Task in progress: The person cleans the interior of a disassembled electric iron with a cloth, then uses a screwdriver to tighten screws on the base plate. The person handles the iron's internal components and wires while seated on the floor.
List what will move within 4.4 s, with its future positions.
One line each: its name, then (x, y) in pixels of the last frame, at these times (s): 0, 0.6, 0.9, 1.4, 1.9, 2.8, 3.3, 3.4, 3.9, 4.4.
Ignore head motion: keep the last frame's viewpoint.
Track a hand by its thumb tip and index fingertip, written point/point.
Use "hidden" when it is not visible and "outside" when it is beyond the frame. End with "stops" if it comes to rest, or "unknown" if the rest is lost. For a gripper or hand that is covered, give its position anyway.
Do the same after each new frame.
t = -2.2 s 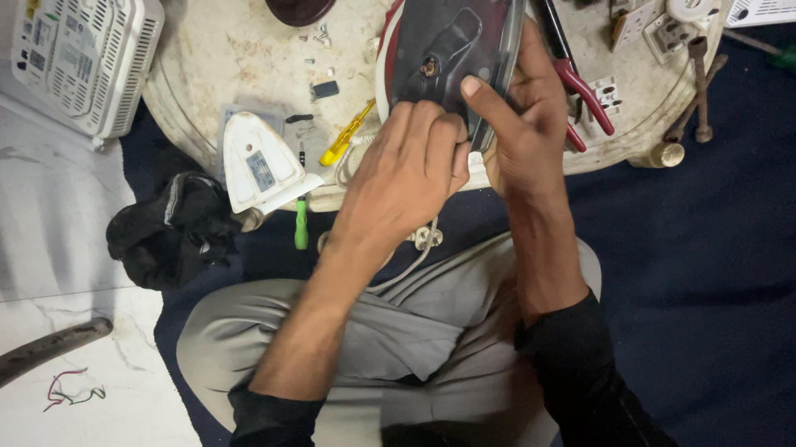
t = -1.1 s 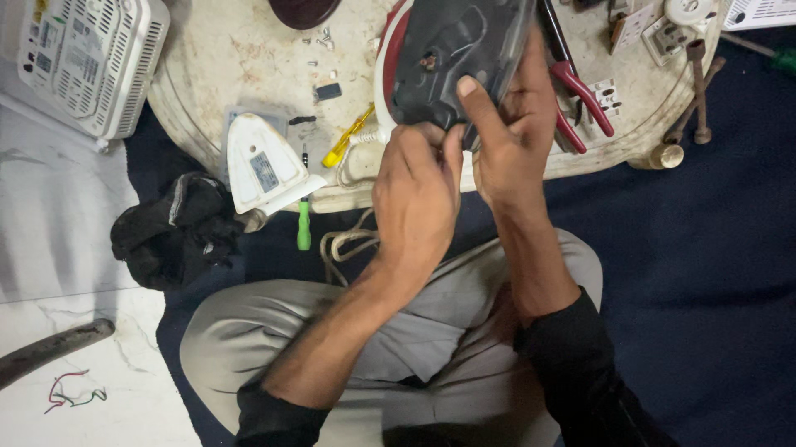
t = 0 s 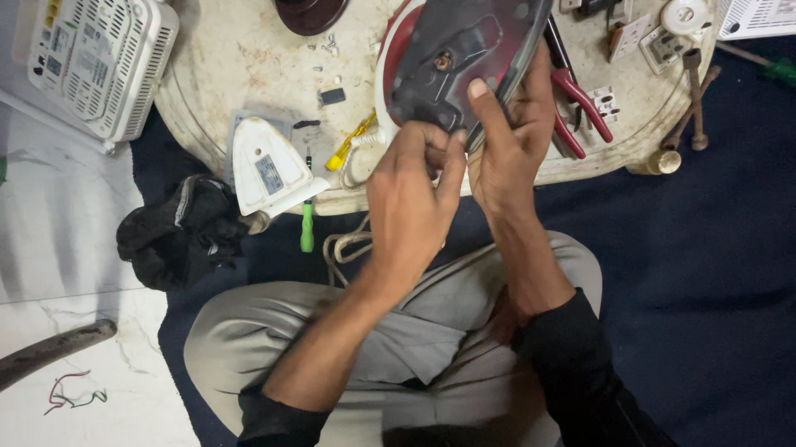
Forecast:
red and white electric iron with dark base: (465, 57) (462, 58) (452, 59) (475, 60) (482, 63) (487, 71) (480, 70) (478, 69) (470, 68) (484, 76)
left hand: (462, 141)/(442, 150) (460, 143)/(442, 145) (439, 126)/(419, 149) (468, 144)/(466, 125) (465, 156)/(465, 140) (470, 164)/(469, 147) (464, 156)/(461, 146) (461, 153)/(457, 143) (458, 150)/(448, 138) (478, 164)/(469, 155)
right hand: (469, 87)/(512, 27) (470, 89)/(508, 31) (459, 94)/(498, 30) (507, 85)/(534, 18) (525, 82)/(537, 21) (536, 95)/(556, 11) (530, 95)/(554, 10) (524, 91)/(556, 9) (509, 89)/(541, 10) (535, 103)/(543, 16)

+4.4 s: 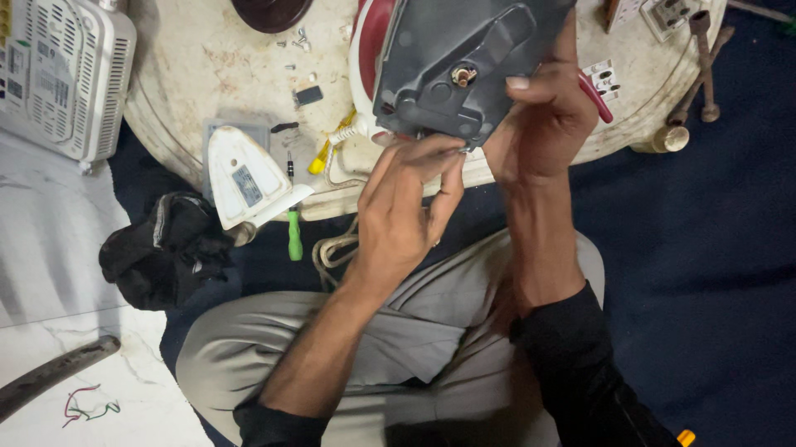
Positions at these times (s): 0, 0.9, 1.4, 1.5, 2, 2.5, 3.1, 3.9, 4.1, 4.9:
red and white electric iron with dark base: (463, 60) (451, 57) (450, 56) (448, 56) (448, 55) (447, 58) (443, 56) (455, 48) (459, 55) (465, 54)
small metal screw: (465, 150) (464, 141) (464, 137) (461, 136) (460, 137) (461, 137) (459, 137) (456, 135) (458, 138) hidden
left hand: (459, 160)/(446, 154) (456, 153)/(449, 146) (453, 152)/(451, 146) (450, 162)/(453, 149) (455, 151)/(448, 146) (463, 157)/(456, 141) (461, 150)/(446, 135) (458, 147)/(442, 140) (457, 173)/(433, 147) (301, 204)/(285, 190)
right hand: (521, 88)/outside (513, 77)/outside (504, 79)/outside (503, 84)/outside (497, 95)/outside (488, 69)/outside (481, 71)/outside (483, 71)/outside (483, 72)/(542, 0) (497, 78)/(584, 6)

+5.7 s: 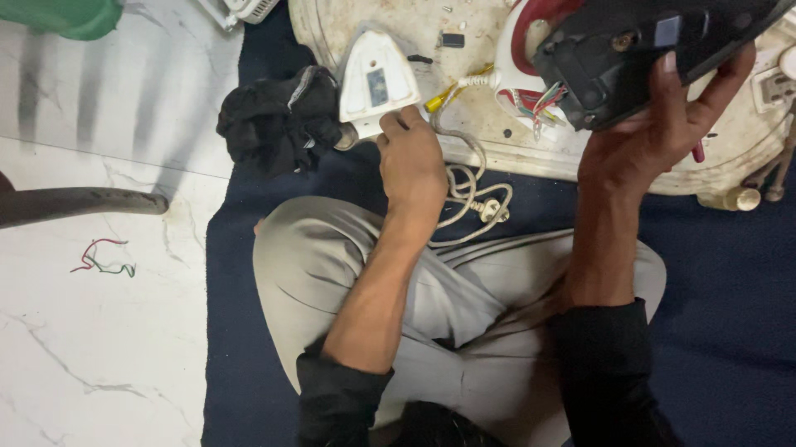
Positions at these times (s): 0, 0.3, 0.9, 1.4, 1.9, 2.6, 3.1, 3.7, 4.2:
red and white electric iron with dark base: (629, 52) (623, 53) (617, 58) (612, 60) (608, 61) (597, 56) (618, 30) outside outside
small light green screwdriver: hidden (456, 134) (512, 149) (508, 144) (514, 140) (549, 141) (590, 113) (618, 107) (611, 115)
small metal screw: hidden hidden (597, 118) (595, 119) (594, 118) (620, 106) (641, 93) hidden hidden
white triangular plastic cover: (377, 82) (403, 80) (443, 73) stops
yellow tester screwdriver: (453, 92) (475, 75) (496, 60) stops
left hand: (426, 143)/(409, 113) (463, 145)/(448, 117) (490, 171)/(504, 134) (494, 157)/(501, 130) (501, 155)/(504, 127) (537, 160)/(543, 132) (542, 162)/(588, 119) (586, 144)/(625, 114) (600, 139)/(602, 118)
right hand: (659, 69)/(740, 27) (668, 63)/(751, 23) (657, 70)/(731, 32) (658, 69)/(739, 20) (662, 63)/(755, 11) (658, 56)/(717, 8) (661, 39)/outside (651, 37)/outside (659, 40)/outside

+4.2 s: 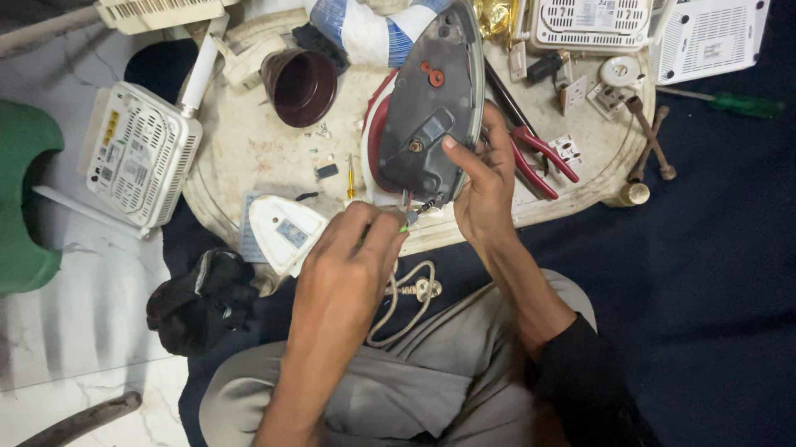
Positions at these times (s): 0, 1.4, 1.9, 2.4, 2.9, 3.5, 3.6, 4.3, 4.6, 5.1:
red and white electric iron with dark base: (428, 112) (428, 110) (426, 110) (433, 112) (433, 113) (435, 116) (434, 117) (435, 124) stops
small light green screwdriver: (407, 221) (392, 224) (400, 222) (395, 227) (401, 224) (395, 228) (389, 230) (384, 228) (386, 228) (391, 231)
left hand: (404, 241)/(396, 227) (371, 258)/(396, 221) (395, 248)/(386, 238) (403, 244)/(383, 232) (393, 248)/(392, 223) (392, 243)/(388, 217) (388, 242)/(382, 219) (383, 241)/(377, 217) (386, 241)/(379, 216) (390, 245)/(383, 222)
right hand: (446, 144)/(465, 98) (449, 141)/(470, 98) (447, 142)/(469, 100) (451, 143)/(474, 101) (452, 144)/(475, 99) (454, 148)/(476, 102) stops

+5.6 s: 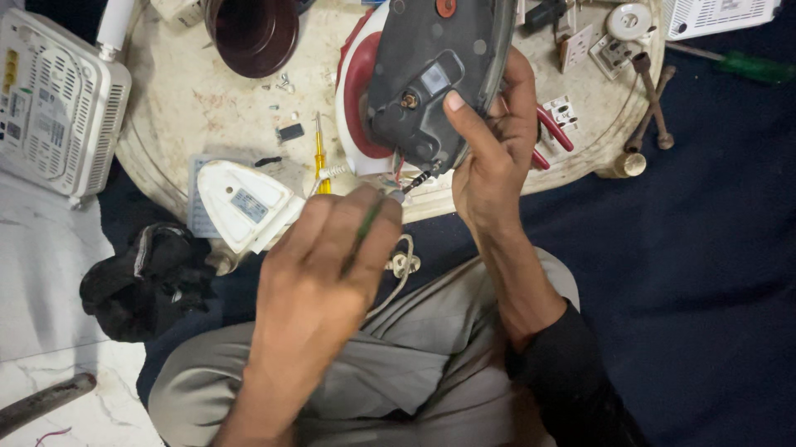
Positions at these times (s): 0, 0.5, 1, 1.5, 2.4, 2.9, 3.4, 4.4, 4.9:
red and white electric iron with dark base: (428, 75) (444, 72) (440, 74) (441, 73) (442, 62) stops
left hand: (372, 244)/(391, 200) (398, 227)/(377, 212) (403, 226)/(372, 187) (372, 231)/(395, 185) (398, 222)/(391, 198) (397, 223)/(381, 205) (402, 217)/(376, 179) (389, 220)/(389, 191) (378, 228)/(393, 193)
right hand: (452, 105)/(483, 53) (471, 95)/(507, 41) (466, 97)/(507, 42) (467, 98)/(508, 42) (464, 91)/(502, 36) (463, 93)/(502, 35) (464, 92)/(501, 35) (460, 93)/(497, 36) (465, 95)/(502, 30)

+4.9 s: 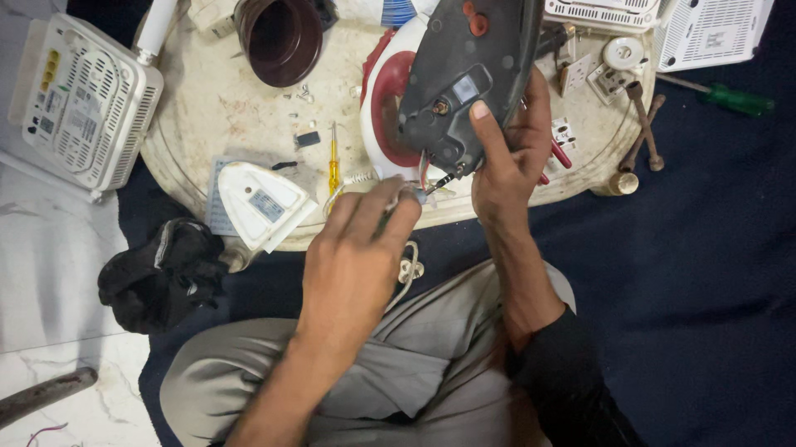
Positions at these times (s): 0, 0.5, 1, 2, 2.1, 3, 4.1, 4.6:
small light green screwdriver: (410, 202) (405, 209) (405, 210) (399, 208) (397, 207) (397, 212) (413, 204) (406, 214)
left hand: (392, 233)/(409, 201) (411, 219)/(397, 202) (403, 223)/(404, 194) (401, 220)/(399, 190) (400, 221)/(398, 191) (405, 220)/(385, 218) (401, 240)/(416, 201) (413, 225)/(397, 210)
right hand: (477, 113)/(513, 57) (470, 112)/(501, 63) (470, 116)/(505, 60) (468, 117)/(498, 70) (468, 118)/(497, 70) (467, 118)/(499, 69) (461, 109)/(488, 67) (462, 112)/(496, 64)

